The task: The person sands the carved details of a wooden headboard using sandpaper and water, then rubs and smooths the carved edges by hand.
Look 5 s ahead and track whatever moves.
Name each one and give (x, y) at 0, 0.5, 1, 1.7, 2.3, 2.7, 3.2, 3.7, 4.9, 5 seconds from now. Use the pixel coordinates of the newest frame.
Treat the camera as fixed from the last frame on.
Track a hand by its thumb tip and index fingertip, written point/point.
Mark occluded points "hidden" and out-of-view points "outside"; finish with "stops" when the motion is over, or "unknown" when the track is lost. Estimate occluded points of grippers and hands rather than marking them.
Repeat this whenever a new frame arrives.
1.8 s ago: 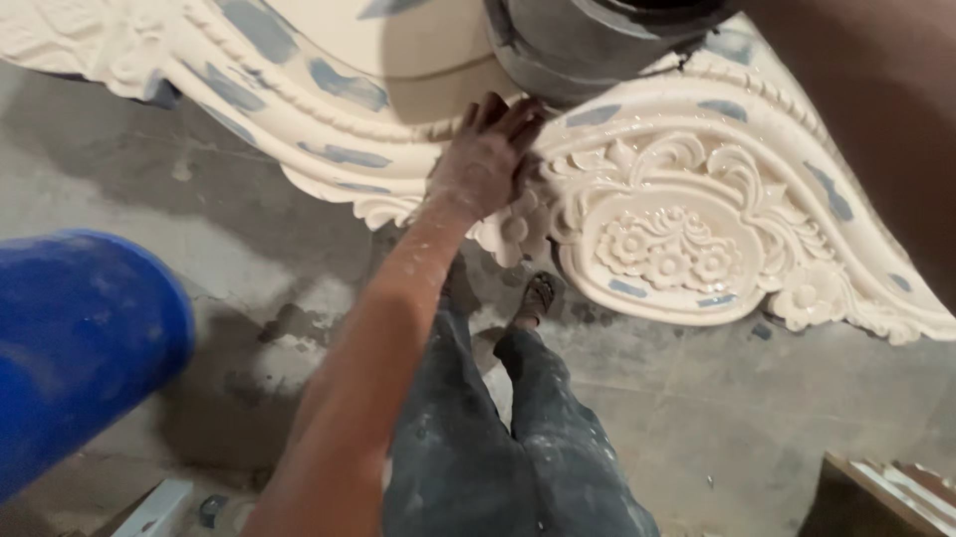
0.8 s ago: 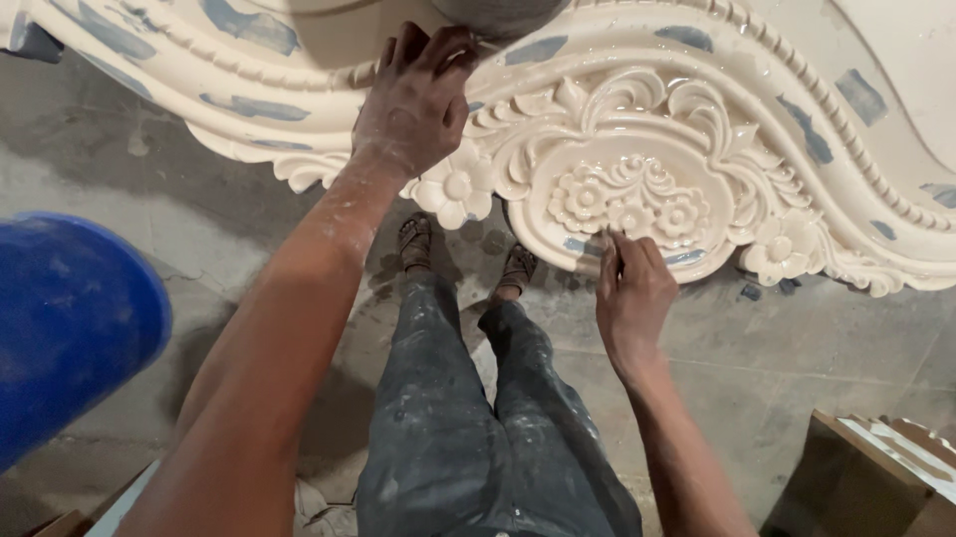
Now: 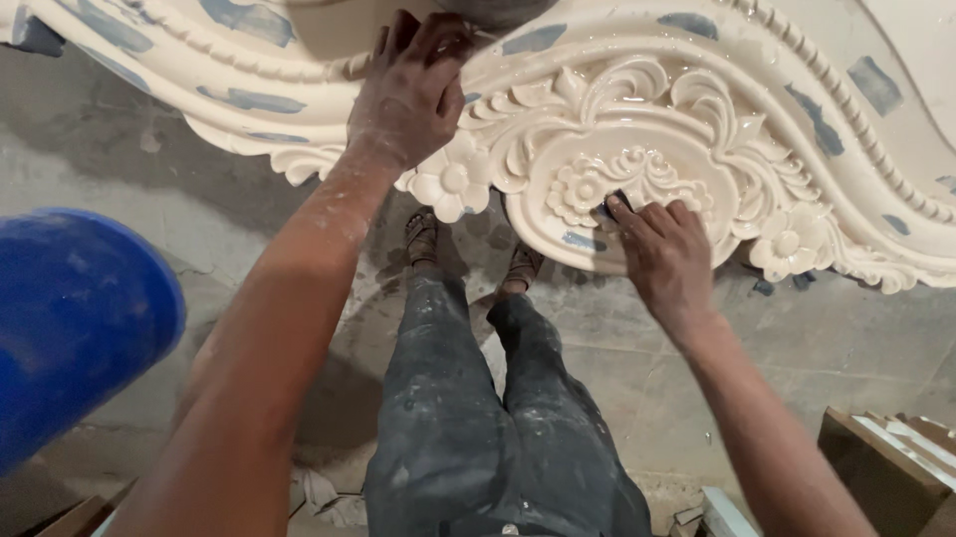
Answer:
small dark piece of sandpaper: (615, 204) (598, 217) (622, 224) (627, 228) (617, 236) (669, 212) (683, 185) (675, 199) (652, 214) (672, 216)
left hand: (451, 82)/(455, 63) (448, 81)/(451, 64) (448, 82)/(452, 60) (445, 76)/(448, 56) (449, 75)/(447, 60) (440, 67)/(446, 46) (440, 72)/(441, 59) (438, 73)/(448, 49) (435, 60)/(443, 32) (432, 60)/(435, 38)
right hand: (624, 230)/(613, 195) (602, 232)/(602, 221) (627, 249)/(619, 223) (622, 250)/(621, 223) (632, 261)/(619, 237) (664, 238)/(663, 208) (702, 210)/(692, 187) (683, 217)/(671, 235) (646, 235)/(650, 207) (678, 237)/(667, 214)

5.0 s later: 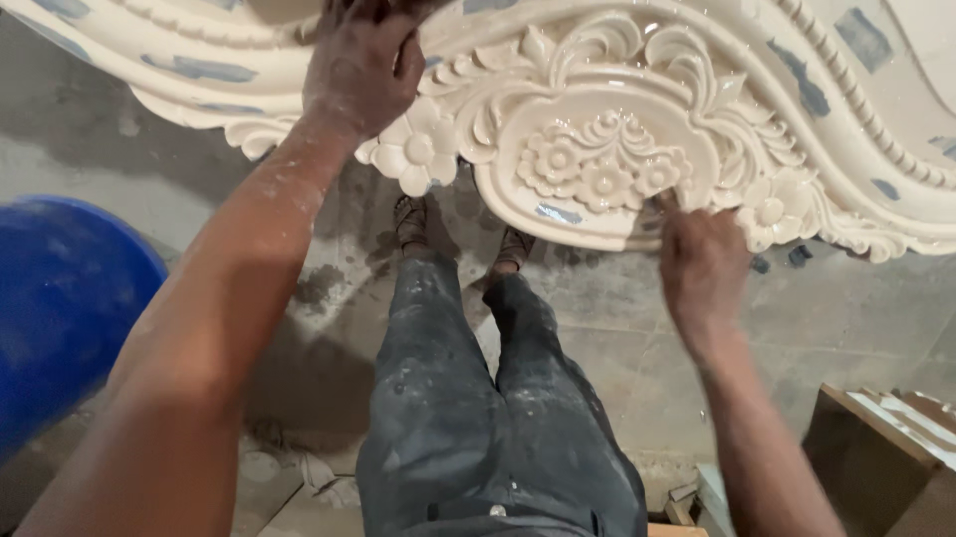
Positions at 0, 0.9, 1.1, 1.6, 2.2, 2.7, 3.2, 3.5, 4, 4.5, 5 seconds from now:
small dark piece of sandpaper: (665, 200) (655, 165) (623, 145) (661, 149) (638, 116) (671, 139) (662, 145) (630, 137) (611, 132) (608, 129) (601, 146)
left hand: (412, 43)/(414, 20) (418, 54)/(415, 37) (418, 54)/(423, 24) (418, 55)/(418, 29) (422, 52)/(421, 33) (424, 46)/(427, 25) (421, 58)/(427, 34) (422, 60)/(429, 34) (423, 53)/(422, 46) (421, 55)/(424, 33) (419, 61)/(423, 30)
right hand: (671, 222)/(659, 198) (665, 175)/(663, 159) (618, 159)/(631, 138) (661, 156)/(668, 142) (655, 111)/(649, 107) (675, 134)/(684, 132) (664, 153)/(671, 143) (634, 145)/(639, 135) (613, 127)/(617, 124) (619, 131)/(617, 127) (607, 155)/(607, 147)

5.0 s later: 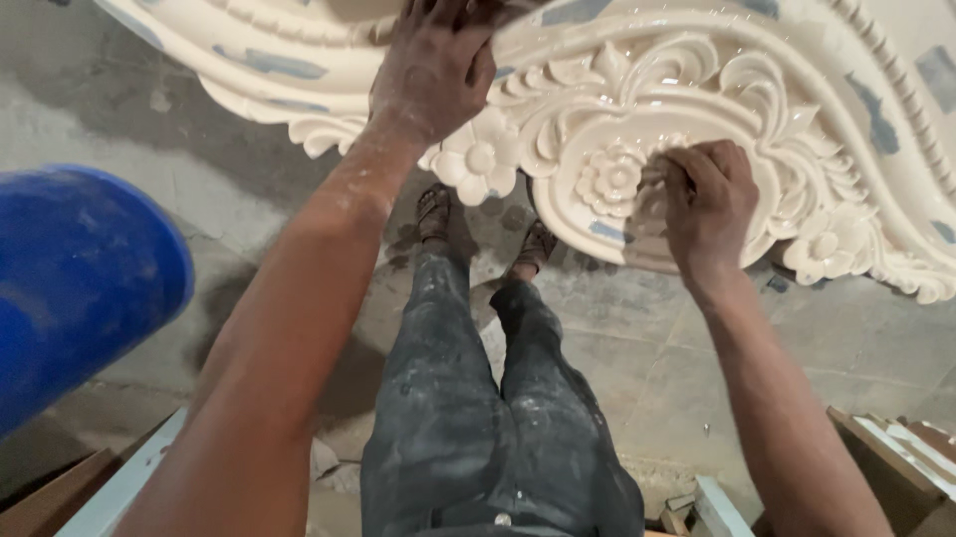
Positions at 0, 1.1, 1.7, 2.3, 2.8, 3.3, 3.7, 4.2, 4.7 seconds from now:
small dark piece of sandpaper: (663, 157) (650, 164) (645, 168) (688, 137) (677, 191) (689, 219) (677, 240) (623, 222) (580, 214)
left hand: (484, 51)/(491, 19) (485, 43)/(482, 35) (480, 31)/(476, 23) (477, 50)/(491, 12) (474, 45)/(487, 5) (475, 47)/(486, 5) (472, 48)/(493, 7) (472, 44)/(485, 12) (481, 48)/(489, 24)
right hand: (668, 166)/(671, 159) (658, 175)/(656, 166) (655, 180)/(656, 165) (703, 147)/(703, 144) (699, 196)/(697, 182) (692, 218)/(691, 199) (683, 257)/(678, 243) (626, 231)/(632, 220) (579, 210)/(591, 208)

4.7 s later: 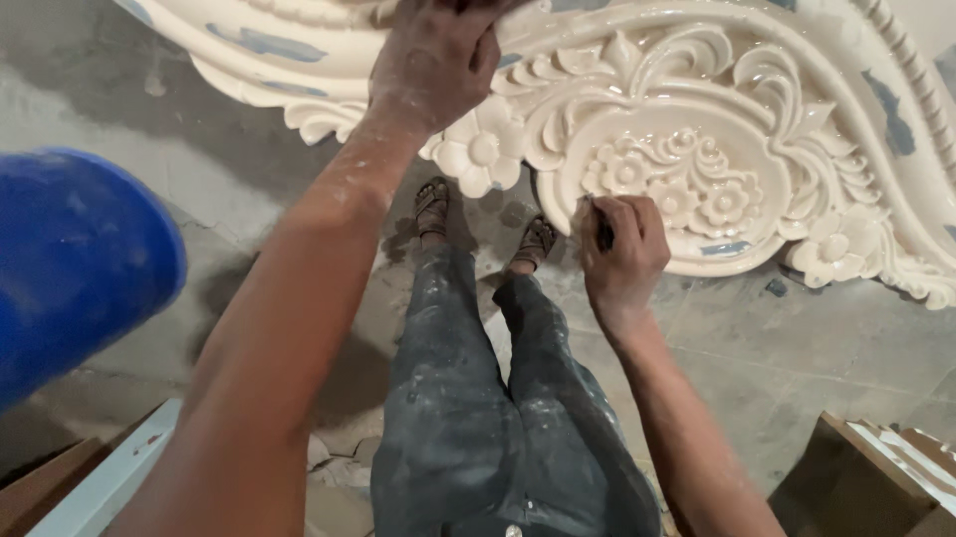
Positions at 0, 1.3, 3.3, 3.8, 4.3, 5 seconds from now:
small dark piece of sandpaper: (589, 203) (635, 211) (673, 222) (677, 216) (824, 145) (742, 125)
right hand: (588, 199)/(600, 197) (640, 212)/(652, 205) (688, 226)/(691, 221) (687, 222)/(687, 213) (836, 167)/(836, 156) (761, 151)/(760, 143)

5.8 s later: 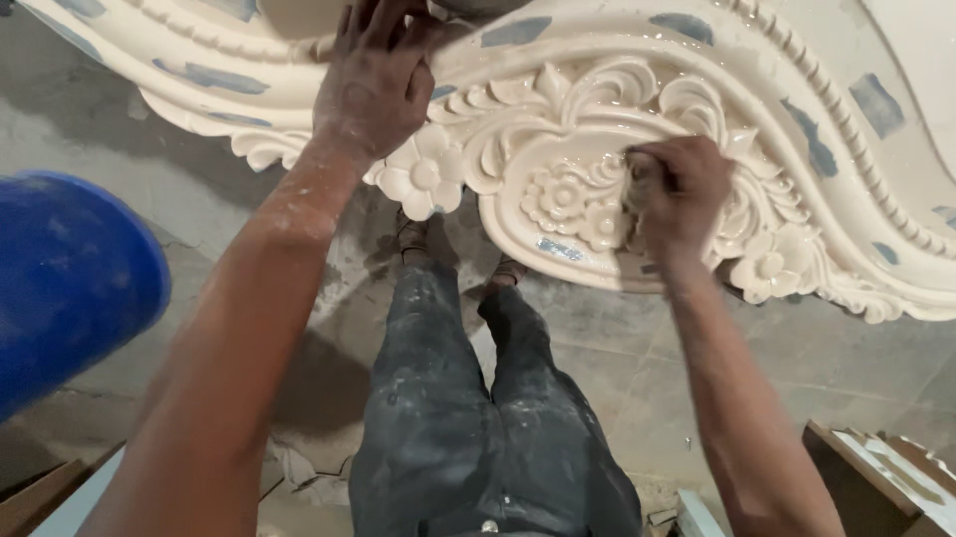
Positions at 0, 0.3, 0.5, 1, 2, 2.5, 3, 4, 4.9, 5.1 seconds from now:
small dark piece of sandpaper: (630, 154) (664, 172) (592, 154) (570, 157) hidden hidden (543, 168) (546, 230) (546, 234) (576, 243)
left hand: (419, 58)/(441, 20) (421, 61)/(439, 26) (422, 62)/(440, 25) (429, 62)/(446, 19) (436, 56)/(447, 19) (440, 67)/(450, 31) (436, 62)/(448, 25) (426, 50)/(421, 43) (419, 53)/(422, 36) (422, 45)/(417, 41)
right hand: (637, 152)/(641, 148) (665, 173)/(665, 163) (603, 160)/(599, 146) (570, 164)/(569, 155) (561, 170)/(529, 155) (556, 243)/(537, 232) (544, 178)/(550, 158) (552, 252)/(550, 231) (568, 263)/(544, 240) (607, 277)/(583, 250)

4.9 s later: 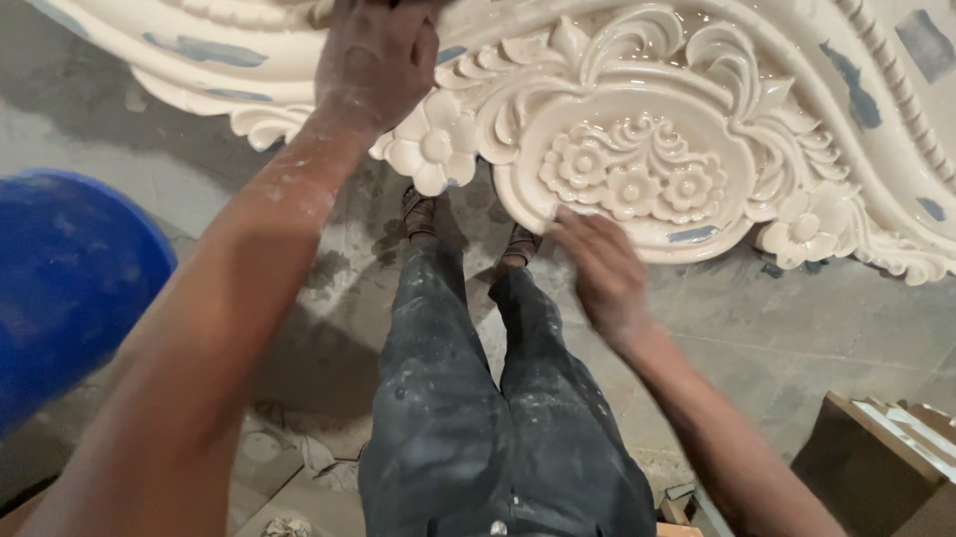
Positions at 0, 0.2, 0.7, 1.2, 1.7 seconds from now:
small dark piece of sandpaper: (559, 213) (589, 222) (609, 226) (535, 209) (555, 215)
right hand: (582, 243)/(556, 219) (623, 256)/(597, 228) (614, 242)/(597, 224) (568, 239)/(549, 218) (591, 246)/(570, 221)

